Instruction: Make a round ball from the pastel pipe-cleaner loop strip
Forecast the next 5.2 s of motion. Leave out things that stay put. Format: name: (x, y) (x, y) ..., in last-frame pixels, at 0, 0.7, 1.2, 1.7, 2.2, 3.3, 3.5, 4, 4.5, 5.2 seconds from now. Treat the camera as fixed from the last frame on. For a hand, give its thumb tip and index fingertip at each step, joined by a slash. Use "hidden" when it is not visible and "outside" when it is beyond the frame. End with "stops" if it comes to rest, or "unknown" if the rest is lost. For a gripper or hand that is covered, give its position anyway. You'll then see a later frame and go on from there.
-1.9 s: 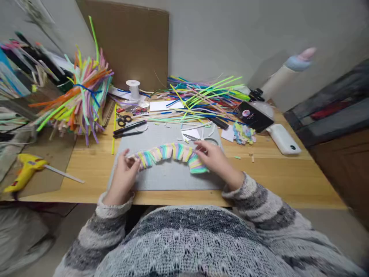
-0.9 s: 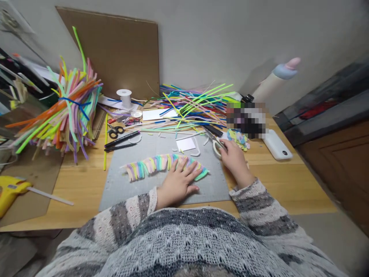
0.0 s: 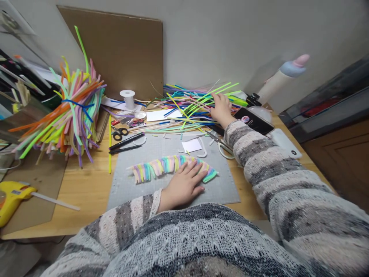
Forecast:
long white pipe cleaner: hidden hidden hidden (211, 46) (252, 145) (263, 203) (257, 200) (262, 204) (257, 201) (253, 198)
left hand: (204, 190)/(208, 172) (202, 190)/(207, 172) (202, 190)/(208, 173) (202, 190)/(207, 173) (197, 181)/(201, 164) (213, 182)/(209, 175) (216, 182)/(209, 174) (209, 181)/(209, 177) (204, 179)/(210, 177) (207, 178)/(208, 177)
right hand: (212, 108)/(212, 94) (194, 98)/(194, 99) (192, 97)/(195, 99) (221, 12)/(211, 10) (218, 152)/(217, 154) (220, 183)/(219, 183) (217, 181)/(215, 183) (224, 183)/(222, 184) (220, 183)/(217, 184) (216, 180)/(214, 182)

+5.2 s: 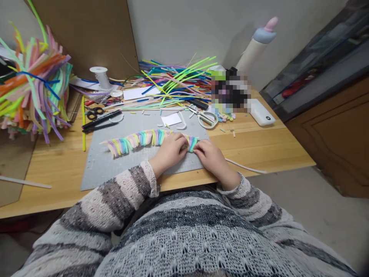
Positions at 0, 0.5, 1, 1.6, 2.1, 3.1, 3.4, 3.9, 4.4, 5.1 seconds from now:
long white pipe cleaner: (228, 160) (223, 151) (221, 148) (220, 151) (220, 154) (217, 151) (217, 151) (246, 172) (216, 155) (214, 147)
left hand: (186, 148)/(187, 148) (187, 147)/(185, 149) (180, 149)/(183, 148) (177, 148)/(182, 148) (179, 147)/(181, 148) (176, 148)/(180, 143) (173, 146)/(176, 146) (177, 147)/(178, 147) (175, 146)/(176, 149) (168, 147)/(174, 146)
right hand: (195, 150)/(194, 152) (190, 150)/(187, 148) (191, 148)/(189, 150) (188, 148)/(188, 150) (186, 150)/(185, 151) (184, 148)/(183, 149) (184, 148)/(183, 150) (181, 149)/(181, 151) stops

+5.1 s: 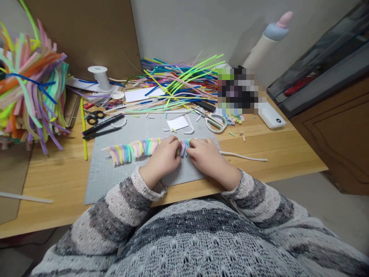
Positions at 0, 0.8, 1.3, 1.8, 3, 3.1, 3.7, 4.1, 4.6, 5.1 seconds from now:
long white pipe cleaner: (225, 153) (227, 162) (228, 164) (227, 160) (225, 161) (225, 161) (221, 147) (220, 146) (218, 151) (217, 150)
left hand: (176, 153)/(181, 153) (177, 154)/(181, 154) (180, 153)/(182, 154) (179, 153)/(182, 154) (181, 153)/(182, 157) (181, 152)/(183, 157) (177, 149)/(179, 148) (176, 152)/(177, 148) (173, 155)/(175, 148) (172, 152)/(172, 152)
right hand: (189, 153)/(188, 155) (188, 153)/(188, 156) (187, 153)/(186, 157) (190, 153)/(187, 155) (184, 155)/(183, 154) (186, 155)/(184, 153) (181, 147)/(180, 148) (181, 148)/(181, 148) (178, 149)/(178, 149) (178, 152)/(177, 152)

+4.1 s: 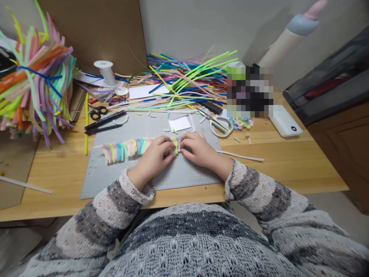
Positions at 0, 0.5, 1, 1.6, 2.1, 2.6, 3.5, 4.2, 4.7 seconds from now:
long white pipe cleaner: (222, 152) (220, 158) (219, 156) (218, 154) (215, 151) (247, 169) hidden hidden hidden
left hand: (175, 154)/(177, 150) (172, 156)/(175, 150) (171, 154)/(171, 154) (169, 152)/(171, 152) (169, 152)/(172, 152) (173, 153)/(173, 155) (170, 155)/(171, 159) (175, 161)/(176, 152) (173, 158)/(176, 153)
right hand: (181, 150)/(181, 151) (178, 151)/(177, 151) (178, 154)/(176, 154) (178, 149)/(176, 151) (177, 148)/(174, 148) (176, 150)/(176, 154) (179, 158)/(175, 152) (178, 155)/(178, 156) (180, 155)/(177, 155)

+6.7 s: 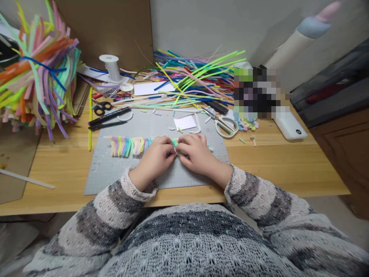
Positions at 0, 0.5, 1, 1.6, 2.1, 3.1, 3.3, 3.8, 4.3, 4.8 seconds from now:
pastel pipe-cleaner loop strip: (152, 142) (169, 146) stops
left hand: (174, 153)/(174, 157) (168, 155)/(167, 151) (170, 154)/(170, 153) (171, 153)/(172, 157) (172, 156)/(172, 155) (170, 155)/(172, 155) (171, 154)/(173, 155) (171, 153)/(172, 158) (166, 155)/(168, 154) (167, 152)/(169, 156)

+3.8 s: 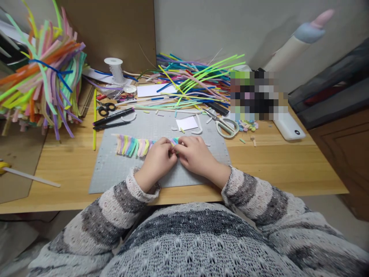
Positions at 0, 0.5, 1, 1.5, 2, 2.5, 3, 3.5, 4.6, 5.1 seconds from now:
left hand: (173, 153)/(174, 157) (168, 154)/(170, 154) (170, 152)/(171, 155) (172, 152)/(172, 157) (178, 147)/(177, 151) (178, 147)/(177, 152) (177, 151)/(177, 154) (175, 153)/(176, 156) (168, 155)/(170, 153) (172, 152)/(171, 149)
right hand: (178, 153)/(174, 151) (176, 153)/(173, 152) (176, 151)/(174, 153) (175, 156)/(172, 152) (180, 149)/(178, 148) (181, 146)/(181, 151) (180, 151)/(179, 152) (183, 151)/(180, 152) (177, 151)/(173, 152) (176, 148)/(176, 150)

